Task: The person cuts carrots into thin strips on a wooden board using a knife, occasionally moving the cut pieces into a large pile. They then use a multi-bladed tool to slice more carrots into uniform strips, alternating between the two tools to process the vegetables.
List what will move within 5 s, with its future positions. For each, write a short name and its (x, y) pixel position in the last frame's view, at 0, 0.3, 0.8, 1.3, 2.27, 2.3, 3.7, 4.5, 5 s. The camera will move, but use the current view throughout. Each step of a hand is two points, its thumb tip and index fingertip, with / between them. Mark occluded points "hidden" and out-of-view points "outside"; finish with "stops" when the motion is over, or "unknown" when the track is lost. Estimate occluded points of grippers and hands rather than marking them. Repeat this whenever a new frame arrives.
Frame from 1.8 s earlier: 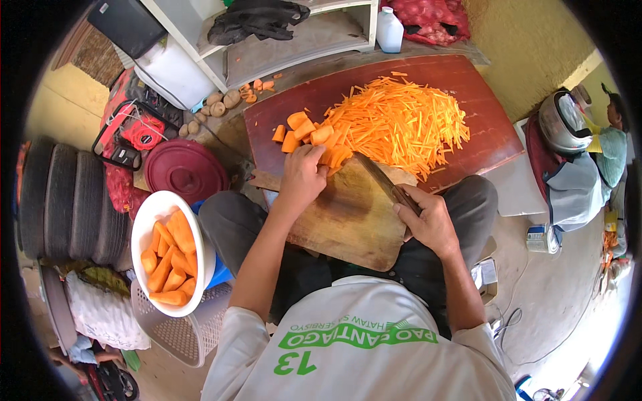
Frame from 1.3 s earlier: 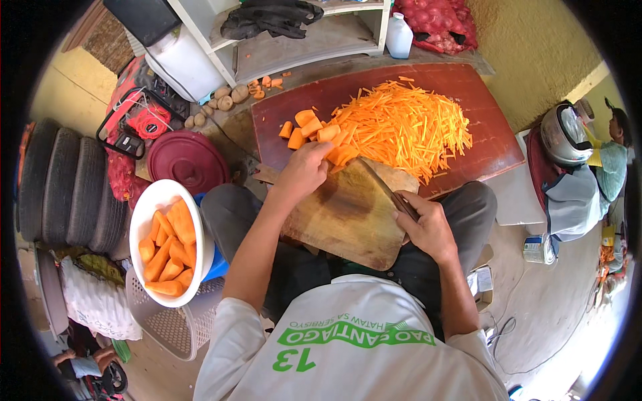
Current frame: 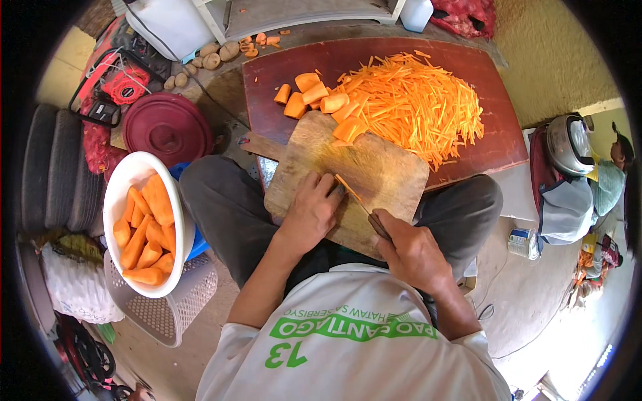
kitchen knife with patterned blade: (361, 207) (355, 198) (350, 196) (351, 204) (341, 197) (341, 196) (341, 198) (374, 180) (427, 108)
left hand: (332, 213)/(339, 192) (335, 209)/(341, 193) (332, 206)/(336, 195) (331, 206)/(335, 195) (330, 206)/(330, 197) (330, 207)/(330, 197) (326, 214)/(327, 198) (318, 185)/(316, 183) (321, 184)/(320, 180)
right hand: (377, 242)/(378, 214) (372, 236)/(373, 206) (368, 233)/(368, 209) (365, 237)/(368, 212) (362, 234)/(363, 211) (360, 231)/(361, 208) (359, 229)/(359, 208) (402, 209)/(398, 195) (442, 139)/(443, 125)

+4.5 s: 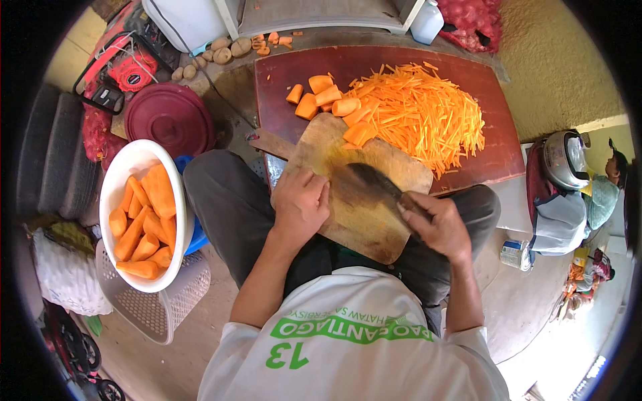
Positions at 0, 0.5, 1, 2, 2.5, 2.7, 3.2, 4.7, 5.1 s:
kitchen knife with patterned blade: (381, 184) (435, 119) (419, 126) (424, 128) (414, 129) (413, 130) (386, 197) hidden (352, 192)
short carrot slice: hidden hidden hidden hidden (344, 140) (329, 135) (341, 194) (347, 192) (346, 188)
left hand: (325, 186)/(323, 183) (328, 185)/(327, 182) (396, 124)/(393, 117) (374, 101)/(375, 92) (343, 136)/(341, 120) (329, 134)/(328, 119) (340, 206)/(342, 186) (339, 217)/(348, 196) (341, 214)/(347, 197)
right hand: (406, 214)/(403, 200) (448, 149)/(449, 135) (431, 163)/(429, 138) (435, 167)/(435, 141) (427, 160)/(430, 140) (426, 164)/(429, 143) (404, 231)/(408, 202) unknown

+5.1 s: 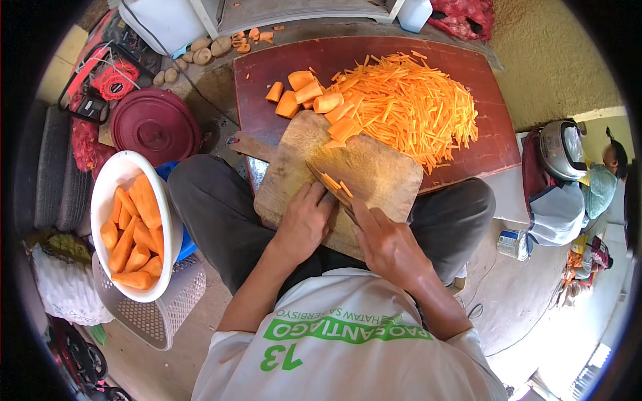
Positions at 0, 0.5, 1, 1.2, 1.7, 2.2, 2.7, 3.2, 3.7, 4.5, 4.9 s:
kitchen knife with patterned blade: (336, 192) (342, 205) (330, 194) (338, 203) (328, 192) (337, 202) (332, 196) (336, 200) (332, 195) (371, 192) (427, 120)
left hand: (327, 215)/(332, 197) (326, 213)/(329, 201) (326, 214)/(329, 200) (325, 213)/(329, 199) (325, 214)/(329, 201) (326, 214)/(328, 204) (325, 215)/(326, 205) (324, 216)/(327, 204) (323, 215)/(328, 200) (315, 196)/(314, 194) (316, 198)/(318, 187)
right hand: (361, 235)/(357, 198) (364, 244)/(360, 208) (355, 236)/(352, 200) (359, 241)/(355, 205) (353, 233)/(349, 196) (358, 238)/(355, 202) (356, 233)/(353, 199) (355, 235)/(355, 202) (353, 229)/(353, 196) (403, 214)/(398, 194) (444, 147)/(444, 129)

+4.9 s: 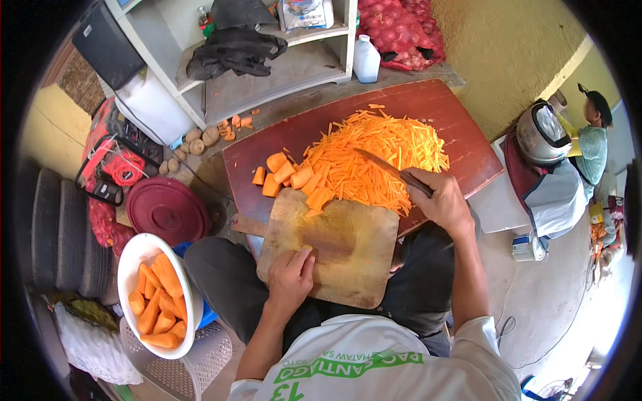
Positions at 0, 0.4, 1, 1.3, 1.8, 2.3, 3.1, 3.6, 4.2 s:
kitchen knife with patterned blade: (389, 168) (377, 167) (384, 177) (378, 177) (382, 175) (382, 171) (368, 176) (368, 177) (368, 210)
long carrot slice: hidden hidden hidden hidden hidden hidden hidden (305, 167) (320, 238)
left hand: (311, 259)/(310, 250) (330, 187)/(327, 175) (369, 150)/(359, 122) (369, 155)/(358, 128) (357, 146)/(350, 124) (321, 152)/(324, 140) (317, 179)/(309, 170) (312, 163)/(310, 161) (311, 251)/(314, 241)
right hand: (410, 187)/(407, 171) (396, 197)/(397, 180) (397, 205)/(397, 191) (394, 206)/(392, 190) (395, 206)/(393, 187) (398, 200)/(400, 188) (389, 206)/(389, 188) (390, 205)/(390, 187) (384, 225)/(382, 207)

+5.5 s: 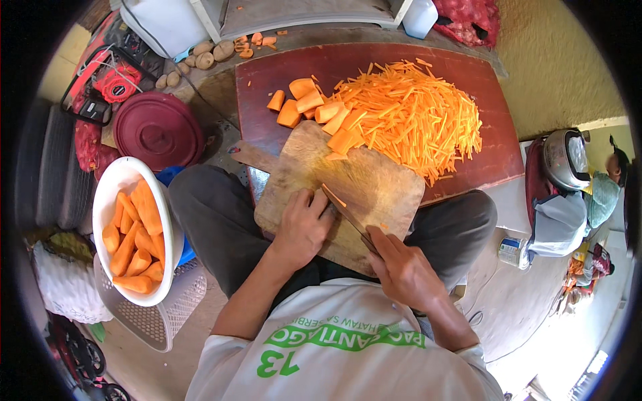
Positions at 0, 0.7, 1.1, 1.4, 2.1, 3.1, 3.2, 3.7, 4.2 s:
kitchen knife with patterned blade: (351, 219) (338, 210) (340, 211) (339, 209) (342, 213) (339, 207) (336, 206) (337, 205) (344, 217)
left hand: (328, 223)/(334, 205) (326, 221)/(329, 206) (325, 219)/(329, 202) (322, 216)/(325, 200) (323, 214)/(322, 201) (322, 214)/(324, 199) (322, 214)/(323, 199) (320, 214)/(321, 201) (301, 197)/(307, 184)
right hand: (370, 258)/(371, 223) (359, 247)/(362, 218) (359, 247)/(361, 216) (359, 251)/(360, 215) (360, 247)/(359, 209) (361, 240)/(355, 211) (359, 235)/(352, 207) (361, 234)/(356, 209) (370, 244)/(368, 227)

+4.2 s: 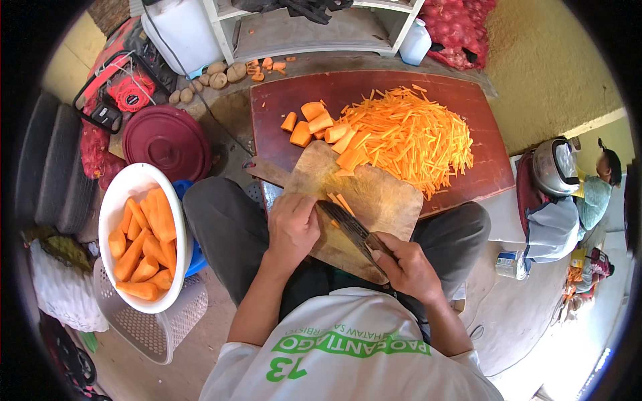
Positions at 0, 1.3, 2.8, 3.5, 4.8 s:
kitchen knife with patterned blade: (351, 229) (407, 180) stops
left hand: (310, 212)/(316, 199) (339, 170)/(345, 159) (353, 147)/(354, 138) (353, 147)/(354, 143) (364, 142)/(379, 126)
right hand: (376, 252)/(373, 237) (421, 208)/(421, 189) (436, 202)/(422, 193) (432, 201)/(420, 192) (435, 197)/(423, 184)

